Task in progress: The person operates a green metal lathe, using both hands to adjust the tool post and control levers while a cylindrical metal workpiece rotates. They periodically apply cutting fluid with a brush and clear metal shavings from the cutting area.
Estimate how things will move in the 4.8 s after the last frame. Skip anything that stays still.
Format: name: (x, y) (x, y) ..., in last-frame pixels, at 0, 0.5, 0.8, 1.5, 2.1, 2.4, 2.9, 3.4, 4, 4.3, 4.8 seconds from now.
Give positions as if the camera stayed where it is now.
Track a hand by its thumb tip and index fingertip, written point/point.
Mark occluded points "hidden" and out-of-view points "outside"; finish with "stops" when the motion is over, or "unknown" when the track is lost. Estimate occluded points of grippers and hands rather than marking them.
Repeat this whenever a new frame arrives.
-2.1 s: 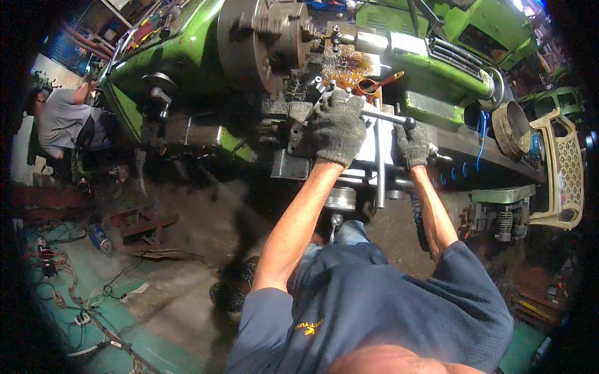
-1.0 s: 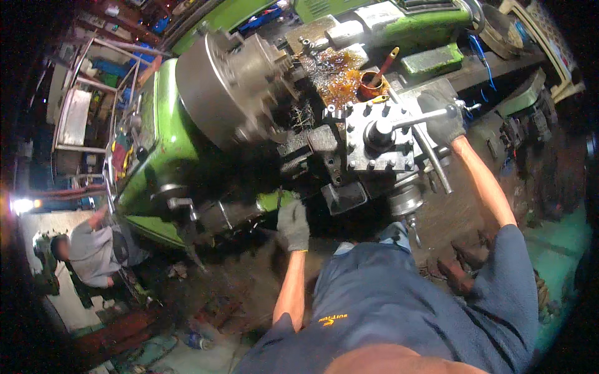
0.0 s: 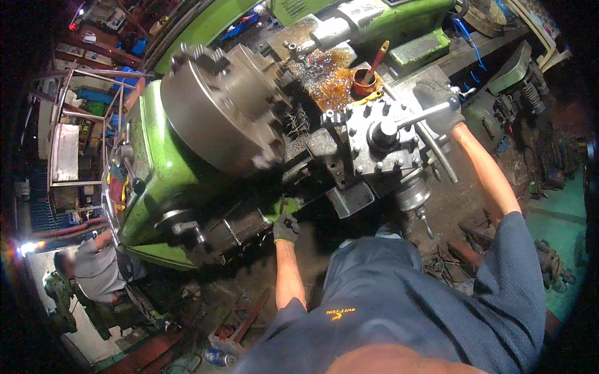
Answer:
thin bent spindle control lever: (282, 206) (283, 205) (284, 206) (283, 205) (283, 205) (283, 204) (283, 207) (300, 213) stops
black-knobbed speed lever: (132, 174) (132, 174) (132, 174) (132, 174) (132, 174) (132, 174) (132, 174) (132, 174) (132, 174) (132, 174) (130, 154)
left hand: (283, 212)/(287, 217) (283, 211)/(287, 216) (284, 211)/(288, 215) (283, 210)/(288, 215) (284, 211)/(289, 216) (286, 210)/(289, 216) (291, 213)/(292, 217) (318, 224)/(318, 226) (247, 226)/(243, 222) (144, 191)/(141, 189) (137, 155)/(134, 166)

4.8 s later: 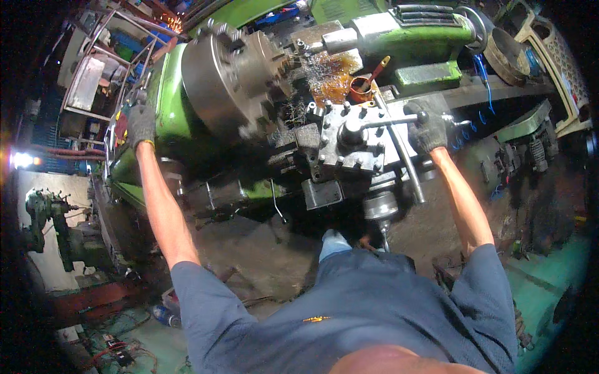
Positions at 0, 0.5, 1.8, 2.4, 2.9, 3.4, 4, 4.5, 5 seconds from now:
left hand: (148, 102)/(143, 111) (150, 102)/(143, 110) (150, 98)/(145, 101) (151, 97)/(147, 100) (150, 98)/(148, 100) (149, 101)/(148, 102) (149, 96)/(148, 98) (147, 93)/(146, 96) (146, 89)/(145, 94)

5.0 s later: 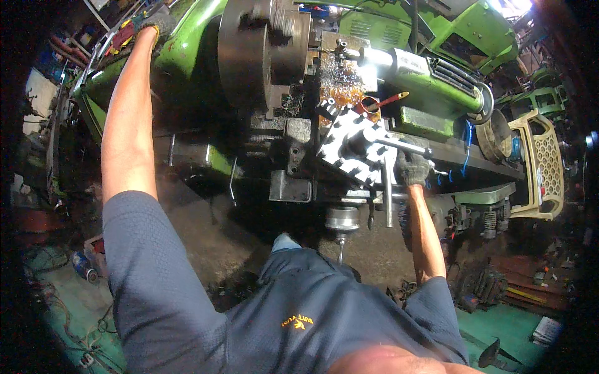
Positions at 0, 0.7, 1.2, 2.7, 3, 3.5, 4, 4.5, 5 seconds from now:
blue air blow gun: (470, 131) (470, 131) (470, 131) (470, 131) (470, 131) (457, 130) (469, 132) (479, 146) (443, 108)
black-knobbed speed lever: (160, 17) (134, 24) (160, 19) hidden hidden hidden hidden hidden hidden
left hand: (165, 15)/(161, 19) (157, 17)/(153, 21) (166, 19)/(162, 20) (372, 136)/(367, 126) (366, 135)/(358, 136) (364, 135)/(355, 134) (368, 129)/(357, 129) (363, 128)/(356, 123) (373, 119)/(363, 122)
right hand: (401, 150)/(403, 143) (398, 147)/(400, 139) (401, 150)/(403, 141) (429, 176)/(431, 166) (465, 150)/(467, 146) (451, 132)/(455, 129) (460, 132)/(459, 133) (468, 153)/(470, 144) (438, 122)/(435, 111)

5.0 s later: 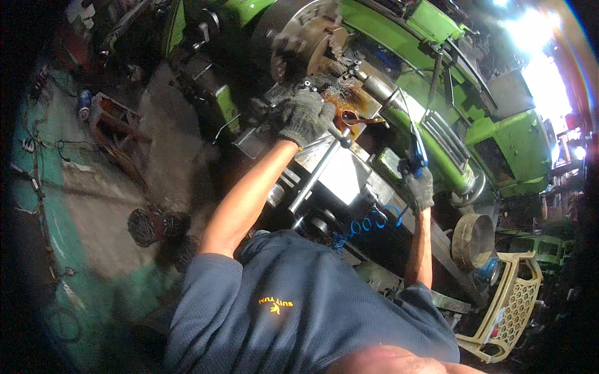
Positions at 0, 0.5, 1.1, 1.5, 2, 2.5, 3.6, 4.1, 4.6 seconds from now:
blue air blow gun: (417, 157) (394, 125) (374, 103) (364, 101) (369, 109) (338, 124) (342, 136) (342, 137) (364, 131)
tailstock handwheel: (473, 187) (473, 187) (473, 187) (473, 187) (473, 187) (473, 187) (475, 201) (474, 195) (474, 195)
left hand: (331, 112)/(324, 113) (332, 109)/(325, 113) (334, 109)/(323, 113) (335, 110)/(324, 113) (330, 111)/(325, 111) (332, 119)/(344, 110) (328, 135)/(338, 125) (329, 126)/(336, 119) (349, 120)/(360, 105)
right hand: (406, 168)/(410, 159) (384, 143)/(390, 132) (365, 119)/(373, 115) (358, 118)/(366, 115) (358, 125)/(364, 121) (323, 138)/(338, 128) (482, 194)/(485, 204) (464, 190)/(473, 188) (356, 149)/(359, 141)

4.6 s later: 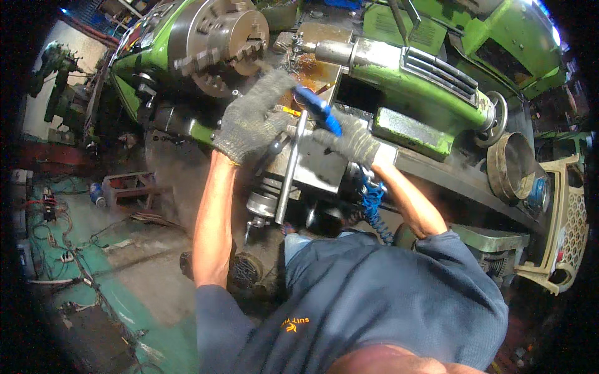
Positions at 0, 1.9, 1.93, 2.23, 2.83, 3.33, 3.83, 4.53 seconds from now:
blue air blow gun: (316, 108) (312, 65) (311, 65) (314, 63) (291, 57) (290, 54) (296, 58) (321, 67)
left hand: (281, 112)/(286, 88) (273, 114)/(276, 109) stops
right hand: (314, 134)/(319, 120) (308, 85)/(319, 77) (308, 84)/(319, 77) (309, 84)/(324, 87) (285, 78)/(302, 77) (285, 78)/(303, 80) (289, 78)/(309, 81) (310, 86)/(322, 93)

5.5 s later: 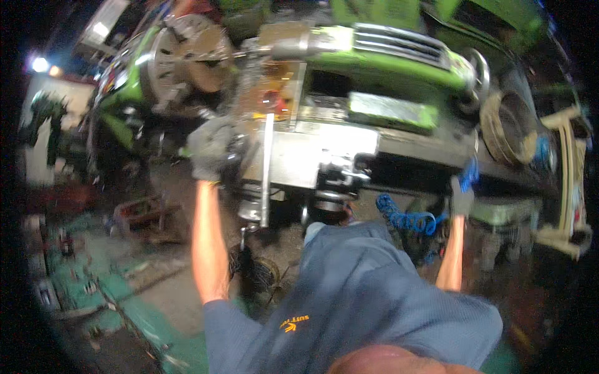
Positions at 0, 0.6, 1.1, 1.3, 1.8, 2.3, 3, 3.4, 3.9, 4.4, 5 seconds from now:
blue air blow gun: (469, 174) (458, 111) stops
red-handled oil brush: hidden (275, 92) (275, 92) (275, 92) (267, 95) (263, 94) (245, 53) (244, 57) (279, 95) (275, 91) (275, 91)
thin bent spindle control lever: (209, 174) (209, 174) (209, 174) (209, 174) (209, 174) (209, 174) (209, 174) (209, 174) (214, 168) (202, 157) (179, 140)
left hand: (229, 128)/(232, 122) (222, 138)/(224, 130) (226, 136)/(227, 129) (233, 135)/(234, 127) (245, 138)/(244, 130) (243, 144)/(241, 138) (256, 148)/(252, 142) (233, 157)/(230, 141) (219, 181)/(215, 180) (204, 169)/(202, 165) (192, 176)/(179, 160)
right hand: (454, 178)/(457, 182) (446, 117)/(455, 122) (410, 125)/(416, 118) (306, 103)/(317, 92) (263, 93)/(266, 89) (262, 98)/(264, 93) (256, 47)/(257, 48) (255, 52)/(261, 48) (291, 88)/(297, 86) (320, 100)/(330, 91) (463, 120)/(464, 117)

